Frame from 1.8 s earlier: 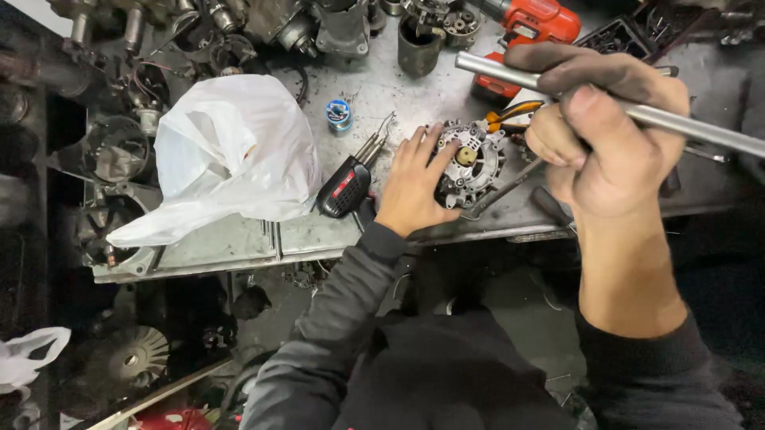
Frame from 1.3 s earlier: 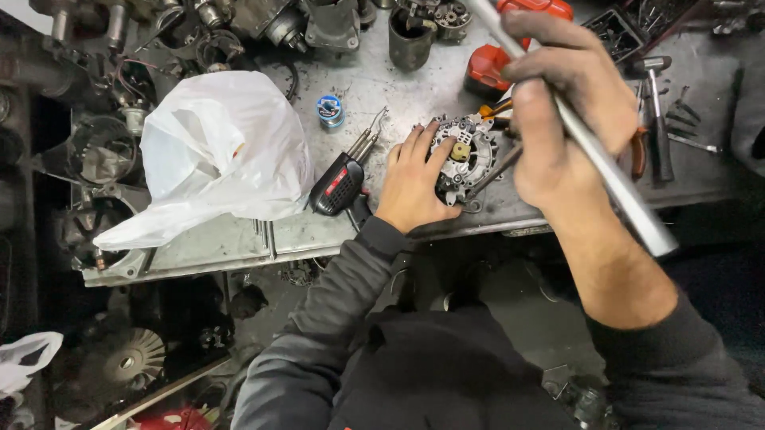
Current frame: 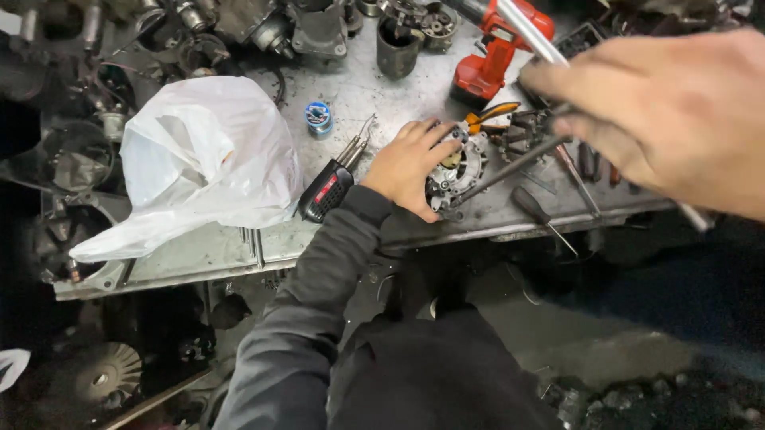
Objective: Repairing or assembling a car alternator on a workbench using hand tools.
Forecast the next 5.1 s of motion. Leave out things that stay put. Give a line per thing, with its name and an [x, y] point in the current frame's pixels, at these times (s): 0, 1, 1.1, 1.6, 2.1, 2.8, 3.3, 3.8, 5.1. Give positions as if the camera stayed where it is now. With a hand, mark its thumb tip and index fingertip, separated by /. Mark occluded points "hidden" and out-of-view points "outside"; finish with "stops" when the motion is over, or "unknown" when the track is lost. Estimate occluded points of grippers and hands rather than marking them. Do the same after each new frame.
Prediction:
steel T-handle socket wrench: [586, 102] [607, 56] [614, 84] [561, 181] [552, 122] [589, 151] [559, 29] [498, 16] [555, 198]
silver car alternator: [449, 167] [449, 163] [449, 167] [450, 177] [446, 173] [440, 191] [451, 185] [454, 174] [457, 185]
left hand: [435, 213]/[453, 138] [473, 206]/[441, 138] [453, 211]/[444, 138] [426, 226]/[459, 158] [463, 228]/[457, 154] [380, 193]/[470, 175] [457, 239]/[451, 157] [420, 211]/[440, 130] [437, 222]/[471, 165]
right hand: [565, 111]/[541, 57] [570, 66]/[649, 86] [574, 75]/[619, 71] [595, 262]/[505, 163] [514, 157]/[557, 111] [536, 183]/[588, 130] [497, 60]/[574, 48] [441, 53]/[511, 14] [482, 178]/[554, 183]

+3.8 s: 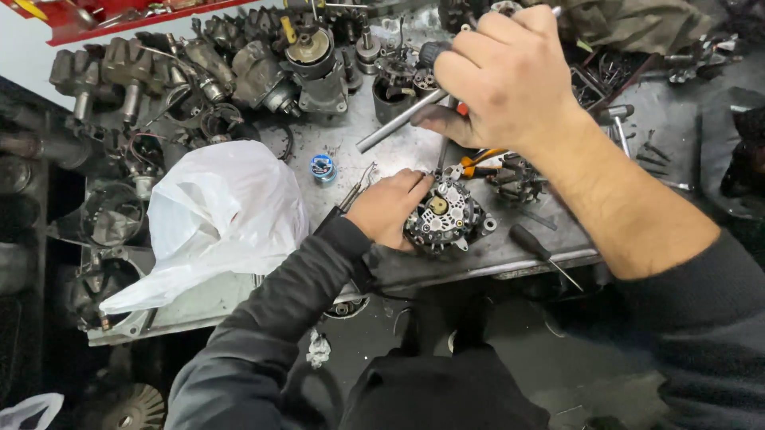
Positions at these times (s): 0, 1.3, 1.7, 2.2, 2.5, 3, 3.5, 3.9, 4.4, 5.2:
steel T-handle socket wrench: [454, 86] [506, 249] [547, 134] [561, 148] [539, 62] [473, 101] [427, 215] [454, 230] [597, 190] [577, 188]
silver car alternator: [443, 215] [448, 224] [448, 211] [439, 225] [450, 221] [455, 216] [445, 239] [433, 236] [448, 212] [444, 230]
left hand: [414, 250]/[428, 175] [432, 260]/[461, 205] [470, 255]/[443, 187] [388, 237]/[460, 202] [455, 264]/[443, 185] [465, 307]/[424, 249] [397, 218]/[412, 172] [407, 235]/[437, 193] [451, 258]/[408, 195] [389, 234]/[470, 214]
right hand: [408, 118]/[466, 84] [441, 231]/[504, 235] [497, 138]/[562, 117] [494, 181]/[570, 136] [481, 98]/[556, 72] [430, 136]/[482, 84] [450, 296]/[397, 211] [430, 242]/[456, 204] [516, 262]/[600, 191] [510, 206]/[565, 189]

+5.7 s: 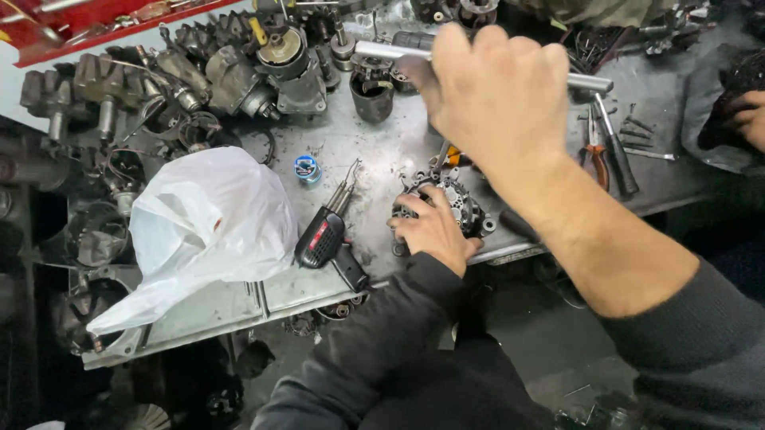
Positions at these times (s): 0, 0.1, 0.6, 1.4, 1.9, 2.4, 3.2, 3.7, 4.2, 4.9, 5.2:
steel T-handle socket wrench: [478, 67] [468, 63] [381, 237] [489, 241] [507, 193] [459, 279] [500, 202] [545, 207] [498, 227] [515, 208] [518, 208]
silver car alternator: [442, 211] [441, 206] [392, 230] [430, 212] [424, 214] [420, 224] [426, 217] [433, 214] [432, 212] [435, 212] [424, 219]
left hand: [473, 245]/[416, 188] [483, 240]/[420, 181] [389, 200]/[395, 163] [427, 217]/[432, 182] [409, 254]/[407, 176] [399, 258]/[424, 182] [428, 262]/[418, 190] [418, 250]/[424, 175] [425, 257]/[430, 179] [398, 244]/[447, 155] [367, 208]/[469, 209]
right hand: [421, 60]/[473, 70] [401, 68]/[458, 70] [421, 325]/[377, 236] [476, 266]/[499, 242] [471, 189]/[515, 172] [509, 265]/[408, 268] [484, 247]/[546, 196] [503, 221]/[484, 184] [472, 231]/[479, 200] [490, 227]/[495, 190] [488, 257]/[499, 205]

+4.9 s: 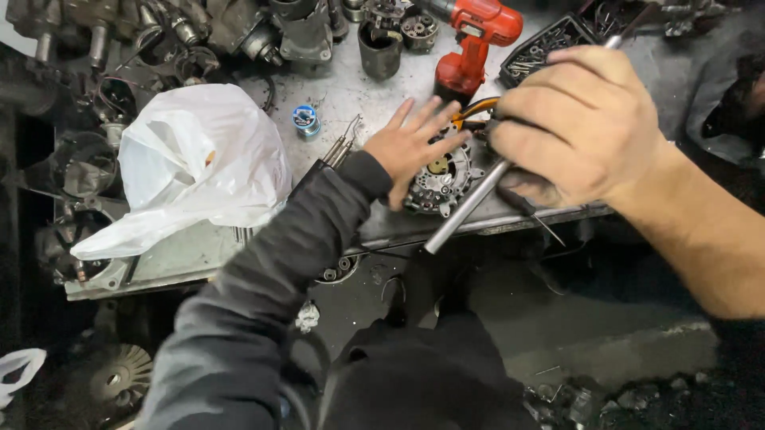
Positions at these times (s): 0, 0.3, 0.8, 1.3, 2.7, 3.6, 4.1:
steel T-handle socket wrench: [520, 149] [523, 150] [530, 143] [527, 3] [448, 176] [532, 143] [542, 125]
silver car alternator: [438, 174] [426, 181] [422, 177] [440, 178] [428, 198] [423, 185] [431, 184]
left hand: [397, 205]/[456, 115] [369, 166]/[474, 175] [358, 181]/[459, 168] [467, 229]/[415, 145] [505, 200]/[538, 125] [370, 213]/[462, 164] [396, 233]/[451, 168]
right hand: [491, 168]/[501, 129] [486, 201]/[504, 146] [469, 191]/[535, 139] [456, 45]/[502, 28] [479, 276]/[443, 170] [495, 167]/[513, 131] [498, 132]/[539, 115]

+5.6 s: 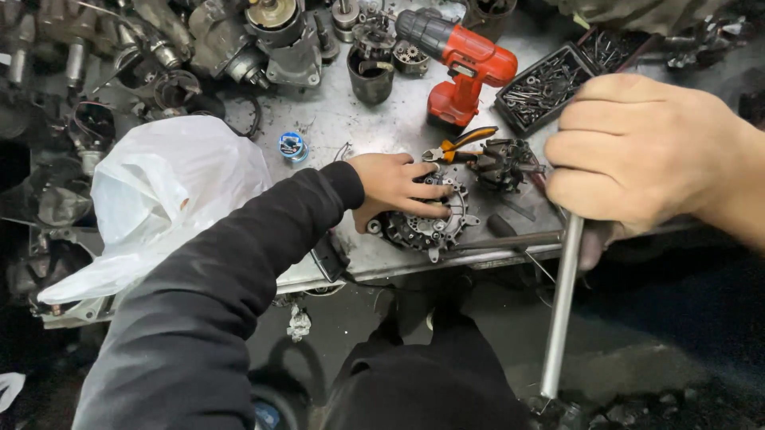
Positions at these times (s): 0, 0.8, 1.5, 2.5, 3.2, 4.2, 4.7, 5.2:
steel T-handle socket wrench: [576, 221] [571, 122] [541, 244] [577, 113] [563, 213] [571, 107] [617, 160] [660, 209]
left hand: [357, 222]/[447, 214] [439, 265]/[436, 179] [359, 230]/[452, 209] [447, 262]/[435, 177] [363, 238]/[446, 197] [431, 265]/[437, 177] [371, 237]/[429, 182] [422, 270]/[438, 190]
right hand: [566, 229]/[572, 178] [537, 131]/[617, 160] [585, 291]/[518, 182] [547, 134]/[612, 148] [577, 262]/[536, 159] [536, 146]/[607, 134] unknown

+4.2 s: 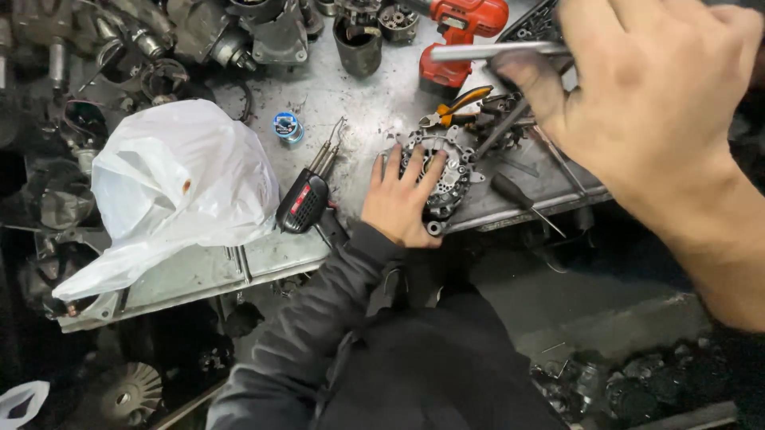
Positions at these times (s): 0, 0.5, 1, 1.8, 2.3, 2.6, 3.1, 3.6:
steel T-handle socket wrench: [568, 50] [617, 100] [662, 147] [540, 223] [530, 98] [563, 96] [563, 73] [551, 39]
silver car alternator: [435, 176] [427, 180] [435, 187] [428, 184] [433, 174] [437, 179] [433, 188] [455, 180]
left hand: [438, 238]/[438, 148] [377, 216]/[430, 154] [429, 243]/[440, 160] [398, 219]/[440, 152] [441, 221]/[424, 151] [432, 224]/[413, 143] [371, 209]/[455, 175] [422, 224]/[466, 166]

